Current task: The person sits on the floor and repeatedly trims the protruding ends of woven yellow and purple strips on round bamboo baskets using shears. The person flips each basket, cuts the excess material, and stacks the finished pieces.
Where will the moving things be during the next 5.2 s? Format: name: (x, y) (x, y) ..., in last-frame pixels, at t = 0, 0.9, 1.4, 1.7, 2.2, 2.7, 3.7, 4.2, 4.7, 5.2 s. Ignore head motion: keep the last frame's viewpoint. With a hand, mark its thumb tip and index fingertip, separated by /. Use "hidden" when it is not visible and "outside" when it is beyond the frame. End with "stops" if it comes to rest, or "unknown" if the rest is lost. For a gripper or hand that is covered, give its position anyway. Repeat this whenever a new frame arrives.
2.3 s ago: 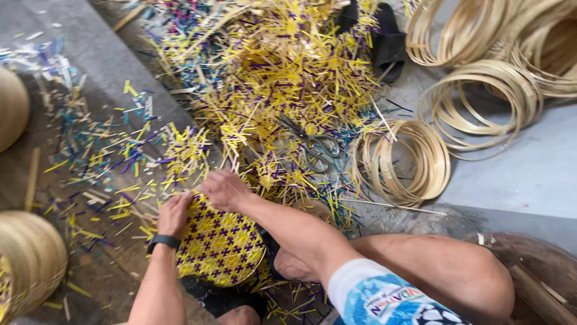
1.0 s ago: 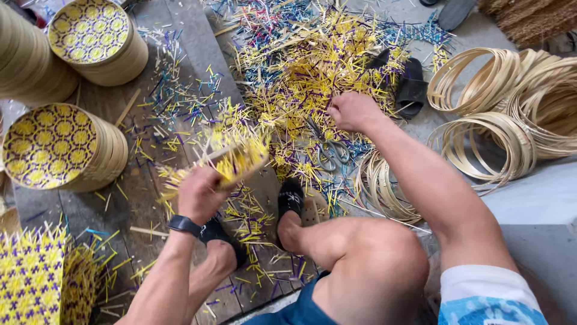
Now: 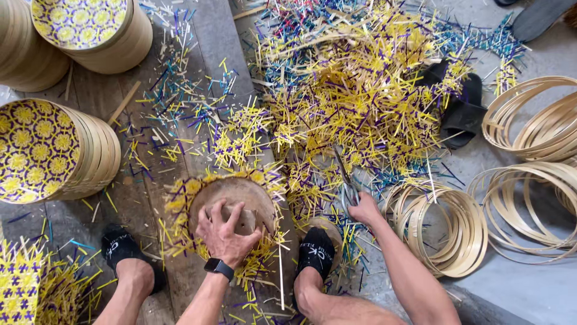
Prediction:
round yellow and purple woven basket: (229, 215) (243, 212) (251, 212) (253, 218) (251, 221) (250, 219) (252, 219) stops
round wooden mold: (233, 213) (244, 212) (252, 211) (255, 215) stops
metal shears: (347, 182) (298, 193) (293, 188) (304, 188) (299, 185) (297, 183) (292, 180) (288, 181) (293, 182) (292, 186)
left hand: (257, 232)/(243, 205) (265, 218)/(238, 194) (270, 223)/(253, 192) (268, 230)/(260, 196) (261, 236)/(269, 202) (280, 212)/(232, 197) (278, 238)/(265, 197) (277, 214)/(226, 209) (274, 223)/(234, 197) (274, 230)/(241, 195)
right hand: (346, 207)/(351, 202) (305, 204)/(315, 186) (303, 198)/(318, 186) (315, 195)/(323, 181) (307, 191)/(318, 178) (323, 186)/(321, 177) (308, 176)/(309, 173) (308, 185)/(311, 177) (305, 187)/(312, 166) (308, 199)/(317, 194)

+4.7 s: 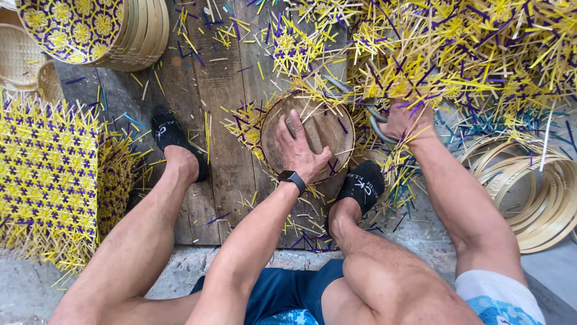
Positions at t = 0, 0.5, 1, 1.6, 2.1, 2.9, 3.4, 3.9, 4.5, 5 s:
metal shears: (362, 107) (355, 110) (356, 106) (375, 118) (375, 121) (351, 105) (354, 107) (352, 108) (354, 112) (355, 114)
left hand: (328, 149)/(291, 109) (326, 156)/(299, 109) (314, 161)/(311, 108) (311, 159)/(317, 112) (305, 160)/(329, 122) (324, 158)/(316, 121) (313, 172)/(322, 134) (304, 179)/(322, 139) (316, 162)/(321, 122) (309, 174)/(324, 135)
right hand: (373, 117)/(391, 92) (369, 130)/(380, 127) (368, 109)/(369, 104) (377, 127)/(377, 119) (381, 130)/(379, 121) (383, 101)/(384, 101) (381, 110)/(387, 105) (375, 116)/(383, 108) (377, 119)/(384, 112) (372, 123)/(381, 115)

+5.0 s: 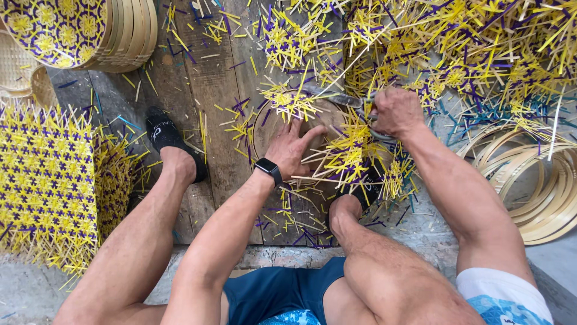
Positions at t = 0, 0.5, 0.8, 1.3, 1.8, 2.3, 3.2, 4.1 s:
round yellow and purple woven basket: (298, 138) (298, 137) (301, 138) (300, 140) (299, 141) (299, 141) (305, 139) (314, 142)
round wooden mold: (298, 139) (298, 138) (300, 139) (300, 140) (299, 141) (299, 141) (305, 139) (314, 142)
metal shears: (356, 106) (490, 90) (449, 178) (505, 35) (439, 149) (416, 154) (354, 105) (408, 89)
left hand: (310, 169)/(324, 129) outside (276, 100)/(263, 83) (310, 160)/(283, 123) (363, 153)/(362, 151) (297, 40)/(289, 12) (309, 167)/(302, 119) (316, 95)/(309, 90)
right hand: (374, 114)/(383, 105) (475, 111)/(498, 124) (459, 201)/(480, 196) (483, 35)/(511, 51) (417, 160)/(425, 168) (399, 161)/(420, 166) (378, 118)/(386, 103) (351, 122)/(356, 121)

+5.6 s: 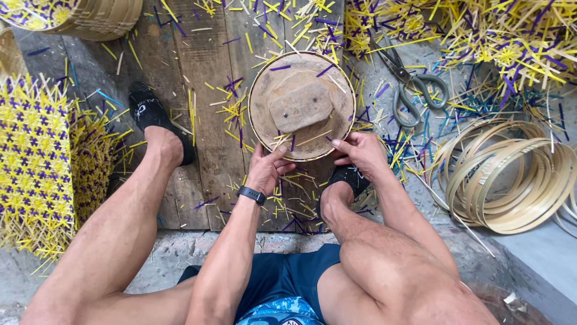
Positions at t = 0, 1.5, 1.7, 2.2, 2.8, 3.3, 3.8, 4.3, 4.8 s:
round yellow and purple woven basket: (301, 107) (233, 85) (263, 96) (282, 94) outside outside outside outside outside
round wooden mold: (301, 107) (314, 110) (327, 110) (307, 101) (279, 91) stops
yellow and purple woven sheet: (34, 158) (34, 158) (34, 158) (34, 158) (34, 158) (34, 158) (34, 158) (34, 158) outside
left hand: (283, 149)/(279, 140) (151, 62)/(175, 62) (199, 70)/(212, 69) (328, 146)/(320, 113) (95, 17)/outside outside outside (106, 83)/(13, 35) (16, 142)/(16, 130)
right hand: (335, 139)/(335, 138) (373, 127)/(340, 125) (349, 135)/(345, 130) (333, 148)/(331, 140) (341, 138)/(337, 131) (343, 138)/(339, 131) (342, 138)/(339, 131) (342, 133)/(340, 126) (340, 128)/(338, 121)

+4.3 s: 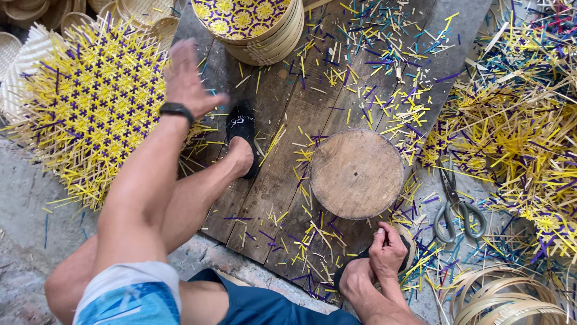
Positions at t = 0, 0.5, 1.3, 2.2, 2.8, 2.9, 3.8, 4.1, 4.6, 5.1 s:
yellow and purple woven sheet: (104, 107) (99, 76) (363, 161) (353, 167) (353, 171) (354, 172) (347, 168) (359, 177) stops
thin bamboo hoop: hidden hidden hidden hidden hidden hidden outside outside (428, 282) (413, 298)
left hand: (222, 102)/(189, 45) (130, 109)/(134, 99) (335, 211)/(342, 184) (303, 169)/(288, 143) (319, 220)/(355, 194) (319, 220)/(356, 193) (309, 228)/(347, 196) (379, 229)/(389, 198) (411, 217)/(408, 229) (409, 163)/(377, 213)
right hand: (382, 230)/(381, 222) (381, 225)/(381, 217) (398, 196)/(401, 196) (393, 205)/(396, 201) (402, 211)/(414, 206) (439, 235)/(453, 232) outside outside (447, 244)/(473, 235) (408, 224)/(412, 227)

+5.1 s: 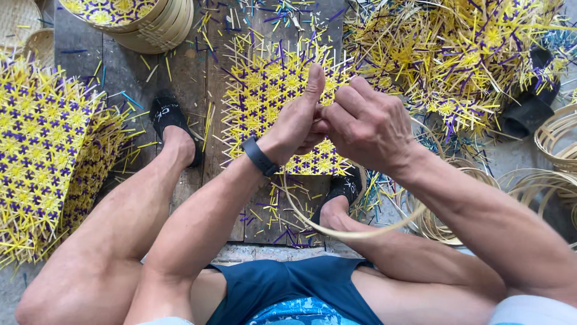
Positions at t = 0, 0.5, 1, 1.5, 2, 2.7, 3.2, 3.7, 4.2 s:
yellow and purple woven sheet: (284, 108) (284, 108) (284, 108) (284, 108) (284, 108) (284, 108) (284, 108) (284, 108) (295, 118)
thin bamboo hoop: (353, 173) (327, 66) (304, 102) (301, 109) (290, 118) (287, 123) (289, 124) (288, 126) (298, 129)
left hand: (311, 66)/(306, 123) (237, 52)/(265, 54) (228, 50)/(230, 78) (230, 62)/(231, 84) (243, 114)/(240, 110) (243, 121)/(239, 112) (246, 123)/(242, 118) (245, 128)/(240, 124) (291, 87)/(287, 88)
right hand: (329, 117)/(331, 116) (443, 37)/(402, 48) (385, 68)/(359, 83) (375, 80)/(369, 105) (335, 117)/(339, 113) (330, 125)/(332, 120) (332, 125)/(335, 119) (331, 126)/(334, 120) (266, 172)/(269, 136)

